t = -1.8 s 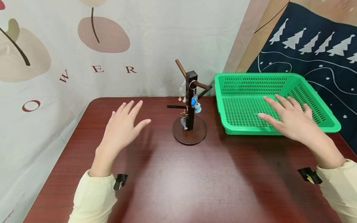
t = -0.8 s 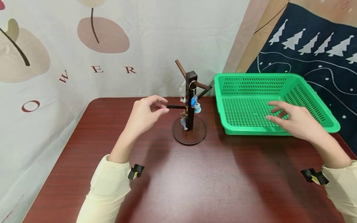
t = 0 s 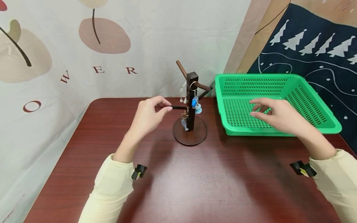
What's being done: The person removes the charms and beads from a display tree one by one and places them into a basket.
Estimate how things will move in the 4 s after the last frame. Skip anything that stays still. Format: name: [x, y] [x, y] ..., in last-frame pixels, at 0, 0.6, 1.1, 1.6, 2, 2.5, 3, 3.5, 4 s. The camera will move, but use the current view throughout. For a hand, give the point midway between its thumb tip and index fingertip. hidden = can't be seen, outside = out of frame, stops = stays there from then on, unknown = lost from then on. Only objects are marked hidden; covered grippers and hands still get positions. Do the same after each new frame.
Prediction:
bright blue charm keychain: [195, 102] [195, 102] [195, 102] [195, 102] [191, 101] [193, 101] [195, 101] [199, 102] [206, 101]
right hand: [246, 109] [224, 105] [204, 106] [193, 103] [191, 103] [191, 105] [191, 105] [195, 105] [202, 105]

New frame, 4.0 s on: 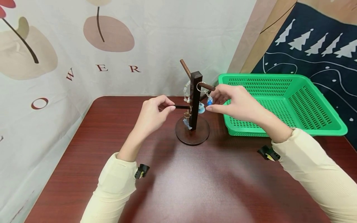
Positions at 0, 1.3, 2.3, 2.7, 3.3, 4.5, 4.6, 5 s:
bright blue charm keychain: [210, 101] [222, 100] [229, 97] [231, 96] [235, 97] [263, 83] [266, 84] [267, 87]
right hand: [205, 105] [218, 103] [224, 101] [227, 99] [229, 100] [259, 86] [261, 86] [262, 88]

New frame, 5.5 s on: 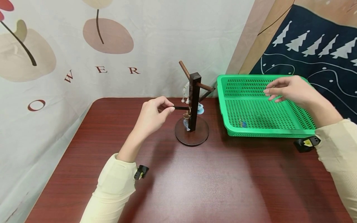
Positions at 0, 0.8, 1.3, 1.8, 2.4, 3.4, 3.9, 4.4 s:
right hand: [261, 90] [256, 86] [244, 88] [229, 92] [213, 101] [197, 108] [195, 110] [195, 112]

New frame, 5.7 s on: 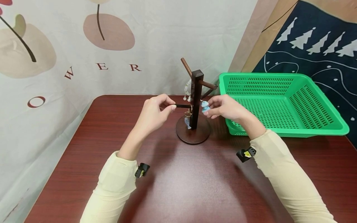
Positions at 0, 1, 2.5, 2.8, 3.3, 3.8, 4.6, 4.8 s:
pale blue figurine keychain: [205, 107] [210, 101] [218, 95] [219, 95] [222, 93] [224, 90] [233, 83] [238, 80]
right hand: [200, 112] [206, 106] [214, 102] [215, 101] [217, 99] [219, 96] [227, 88] [232, 86]

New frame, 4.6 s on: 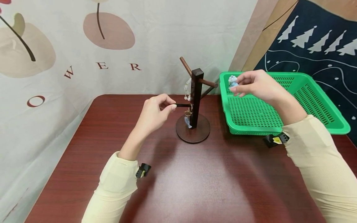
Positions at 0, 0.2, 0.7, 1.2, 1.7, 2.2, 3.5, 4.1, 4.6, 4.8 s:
pale blue figurine keychain: [233, 82] [238, 79] [249, 77] [256, 79] [263, 80] [263, 83] [238, 115] stops
right hand: [228, 88] [232, 85] [243, 84] [250, 84] [256, 86] [259, 88] [242, 83] [216, 86] [210, 84] [210, 85]

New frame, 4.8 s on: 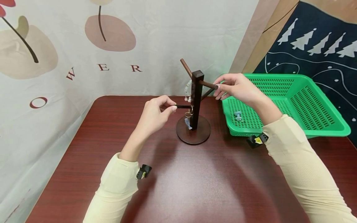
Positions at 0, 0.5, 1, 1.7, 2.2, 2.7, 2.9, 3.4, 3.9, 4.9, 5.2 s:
left hand: [170, 107] [170, 107] [168, 103] [167, 93] [168, 91] [170, 86] [175, 90] [180, 89] [177, 88] [161, 80] [161, 79]
right hand: [210, 86] [211, 88] [212, 91] [210, 99] [209, 102] [209, 102] unknown

